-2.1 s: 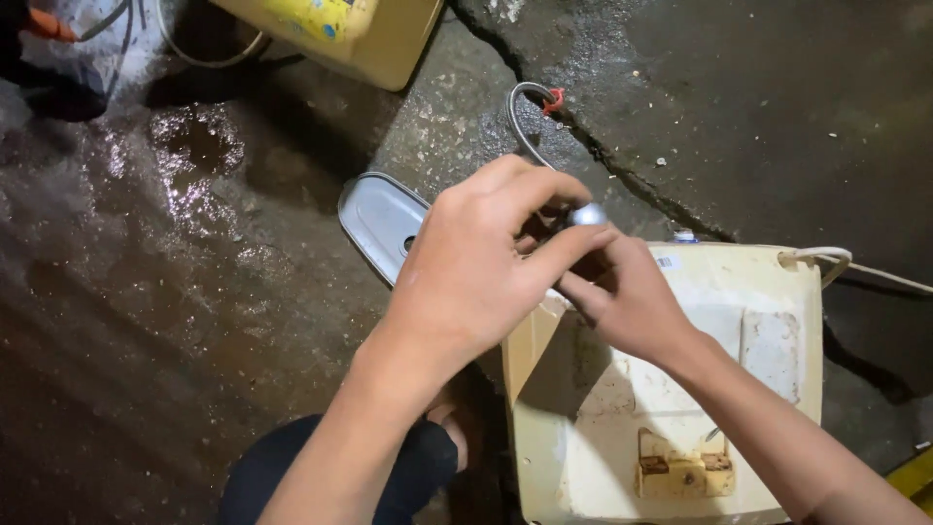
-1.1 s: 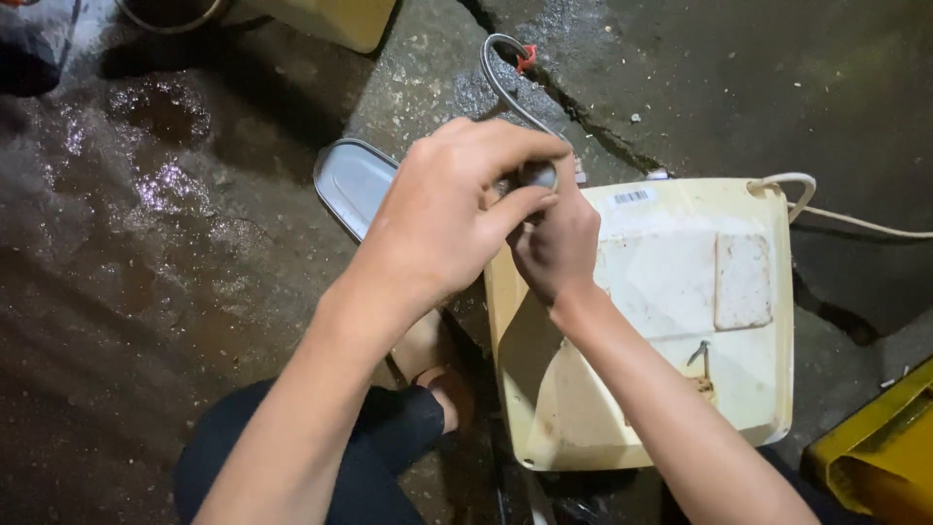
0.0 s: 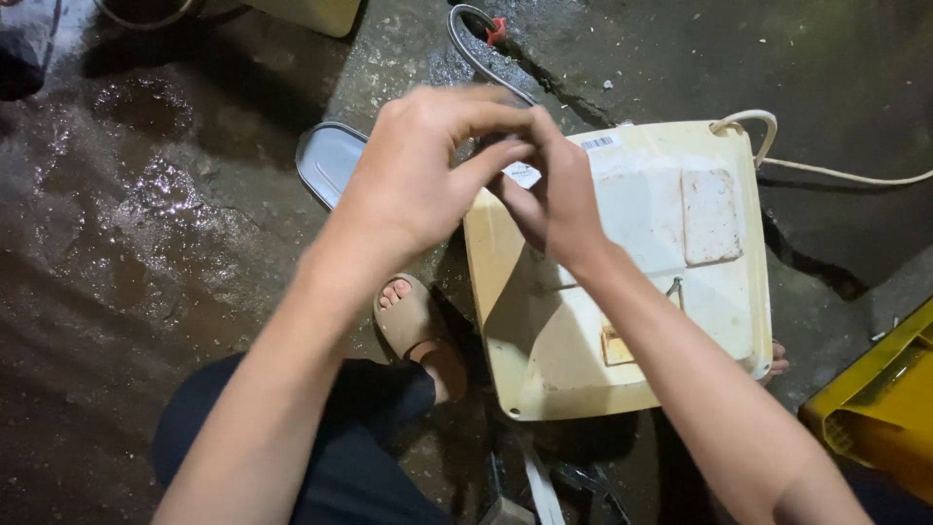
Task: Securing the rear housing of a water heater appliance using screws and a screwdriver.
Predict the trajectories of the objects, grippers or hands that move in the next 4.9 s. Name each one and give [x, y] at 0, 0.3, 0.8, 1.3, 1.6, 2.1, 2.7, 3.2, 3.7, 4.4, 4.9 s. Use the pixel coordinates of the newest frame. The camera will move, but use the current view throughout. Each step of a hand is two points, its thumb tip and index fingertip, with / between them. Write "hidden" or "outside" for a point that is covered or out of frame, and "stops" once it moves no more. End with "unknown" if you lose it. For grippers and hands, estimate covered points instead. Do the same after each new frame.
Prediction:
white and blue screwdriver: [499, 146] [481, 136] [498, 127] [505, 134] [515, 130] [512, 129] [511, 138] [471, 145] [479, 149] [467, 157] [492, 145]
left hand: [515, 153]/[526, 112] [468, 140]/[511, 95] [506, 142]/[540, 101] [492, 132]/[547, 93] [518, 106]/[516, 109] [516, 142]/[543, 75] [496, 144]/[531, 104] [473, 163]/[498, 100] [484, 160]/[512, 119] [477, 171]/[514, 120] [502, 147]/[527, 109]
right hand: [489, 176]/[491, 133] [479, 180]/[469, 108] [494, 169]/[482, 120] [503, 159]/[492, 119] [493, 149]/[520, 123] [500, 172]/[497, 139] [508, 173]/[500, 140] [483, 185]/[469, 143] [467, 187]/[476, 134] [466, 192]/[463, 153] [482, 180]/[492, 138]

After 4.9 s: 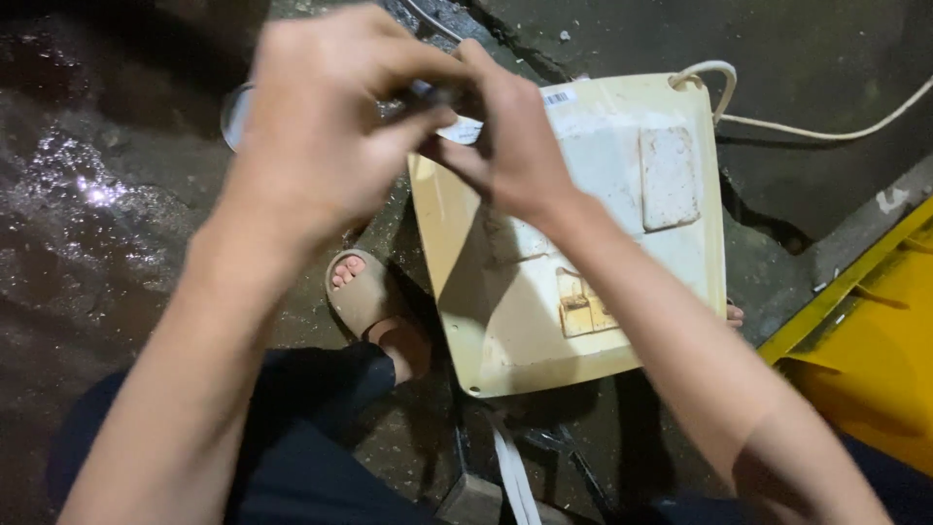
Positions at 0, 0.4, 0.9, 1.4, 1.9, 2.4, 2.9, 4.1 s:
white and blue screwdriver: [426, 99] [433, 85] [714, 75] outside [931, 99] [929, 93] [926, 101] [912, 79]
cream water heater with rear housing: [571, 233] [571, 233] [571, 233] [581, 211] [583, 210] [574, 204] [635, 172] [709, 143]
left hand: [435, 101]/[460, 53] [438, 114]/[472, 41] [521, 36]/[534, 11] [605, 244]/[619, 215] [607, 277]/[628, 249] [608, 316]/[645, 273] [664, 243]/[677, 235] [679, 80]/[682, 75]
right hand: [420, 141]/[427, 90] [421, 142]/[420, 121] [612, 126]/[615, 89] outside [926, 87]/[874, 85] [904, 85]/[868, 82] [910, 88]/[867, 91] [860, 68]/[843, 67]

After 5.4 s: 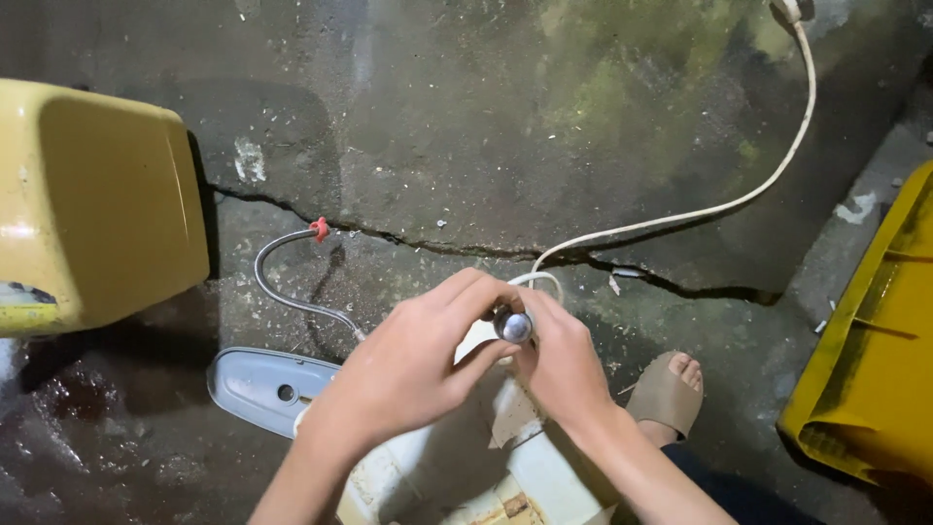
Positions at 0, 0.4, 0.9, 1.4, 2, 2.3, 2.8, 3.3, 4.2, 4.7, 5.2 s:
white and blue screwdriver: [512, 324] [499, 283] [545, 300] [505, 306] [508, 319] [550, 320] [537, 301] [550, 304] [551, 293] stops
left hand: [496, 351]/[511, 302] [526, 292]/[484, 281] [562, 327]/[542, 285] [520, 338]/[509, 306] [517, 352]/[506, 319] [546, 344]/[558, 322] [524, 328]/[558, 299] [535, 332]/[570, 302] [547, 307]/[555, 284] [552, 304]/[566, 261] [546, 311]/[566, 261]
right hand: [520, 346]/[501, 291] [535, 305]/[537, 256] [590, 296]/[585, 262] [573, 317]/[559, 277] [578, 317]/[561, 280] [578, 316]/[555, 281] [561, 332]/[536, 282] [540, 342]/[523, 277] [568, 325]/[550, 288] [550, 319]/[541, 284] [547, 319]/[544, 288]

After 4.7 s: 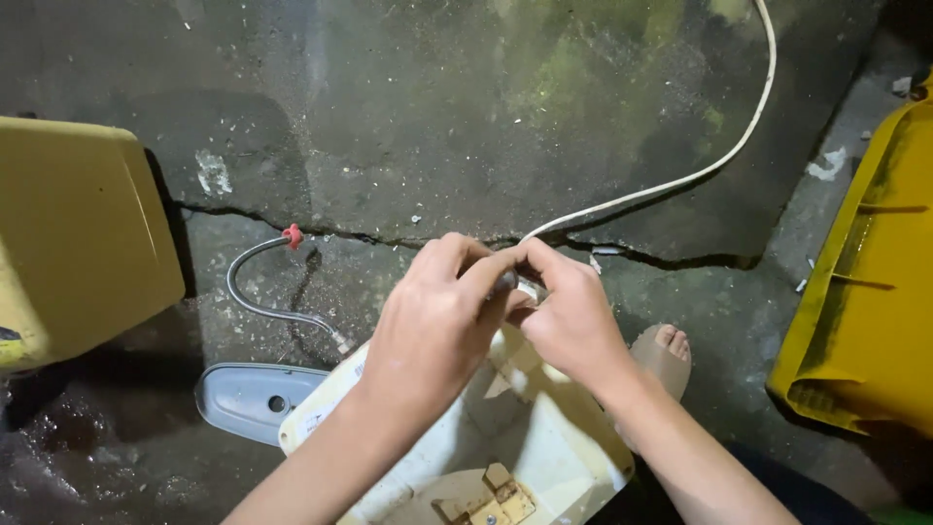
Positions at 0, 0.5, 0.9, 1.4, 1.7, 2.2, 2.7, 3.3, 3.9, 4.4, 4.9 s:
white and blue screwdriver: [507, 280] [509, 280] [500, 289] [506, 291] [514, 286] [514, 296] [501, 284] [507, 289] [507, 286] [509, 301] [525, 289]
left hand: [511, 293]/[520, 248] [506, 300]/[520, 248] [512, 320]/[525, 284] [471, 327]/[527, 296] [513, 324]/[525, 294] [486, 314]/[521, 280] [529, 309]/[511, 255] [522, 309]/[526, 278] [534, 298]/[519, 267] [516, 324]/[536, 293] [491, 345]/[536, 314]
right hand: [517, 308]/[503, 273] [514, 308]/[508, 276] [512, 322]/[488, 269] [521, 321]/[494, 273] [509, 325]/[493, 255] [512, 316]/[497, 265] [493, 304]/[505, 267] [525, 314]/[494, 255] [517, 300]/[501, 269] [507, 316]/[495, 261] [539, 279]/[508, 226]

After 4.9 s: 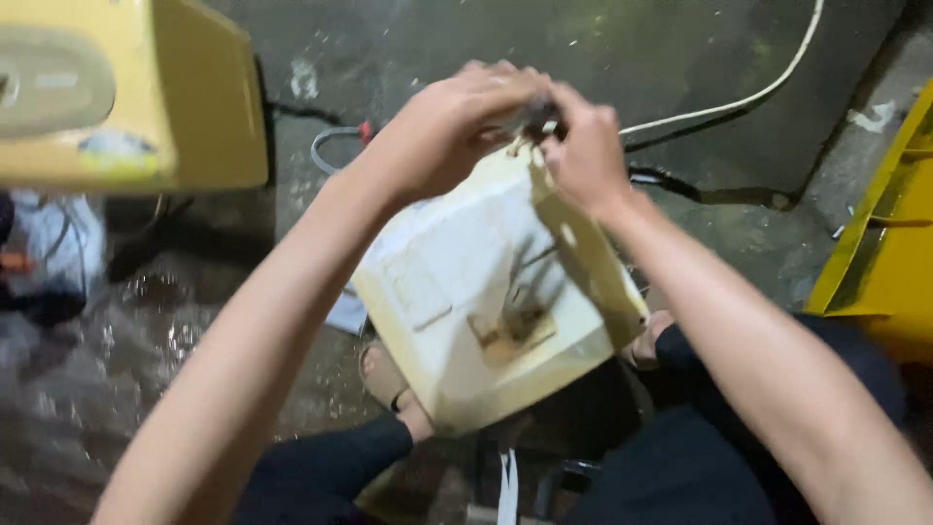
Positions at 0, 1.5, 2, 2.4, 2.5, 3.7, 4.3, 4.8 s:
white and blue screwdriver: [541, 117] [553, 192] [490, 318] [501, 386] [492, 393] [434, 430] [439, 432] [466, 435]
left hand: [507, 142]/[546, 95] [295, 347]/[296, 326] [385, 391]/[387, 364] [464, 387]/[464, 381] [458, 391]/[466, 379] [425, 473]/[435, 464] [433, 454]/[429, 422] [400, 453]/[407, 423]
right hand: [554, 138]/[533, 78] [574, 219]/[536, 191] [518, 305]/[493, 288] [473, 415]/[487, 375] [462, 425]/[469, 382] [472, 444]/[431, 400] [433, 424]/[454, 401] [459, 437]/[435, 412]

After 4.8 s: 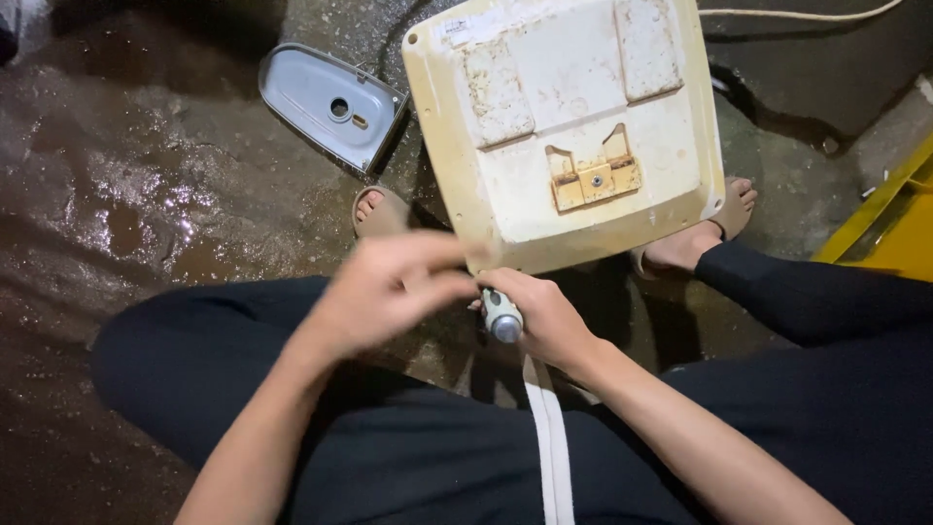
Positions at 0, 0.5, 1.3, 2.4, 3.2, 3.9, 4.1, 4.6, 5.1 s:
white and blue screwdriver: [500, 312] [549, 282] [646, 262] [559, 305] [502, 310] [508, 299] [502, 296] [487, 301] [489, 293]
left hand: [464, 290]/[481, 258] [422, 195]/[431, 182] [443, 218]/[453, 208] [427, 209]/[439, 200] [427, 208]/[437, 195] [429, 208]/[439, 198] [434, 216]/[444, 202] [511, 321]/[506, 295] [506, 318]/[503, 296]
right hand: [490, 314]/[472, 281] [480, 286]/[491, 268] [650, 249]/[624, 246] [499, 286]/[507, 278] [463, 315]/[487, 286] [487, 294]/[490, 281] [470, 288]/[494, 285] [471, 305]/[475, 272] [491, 313]/[479, 276]

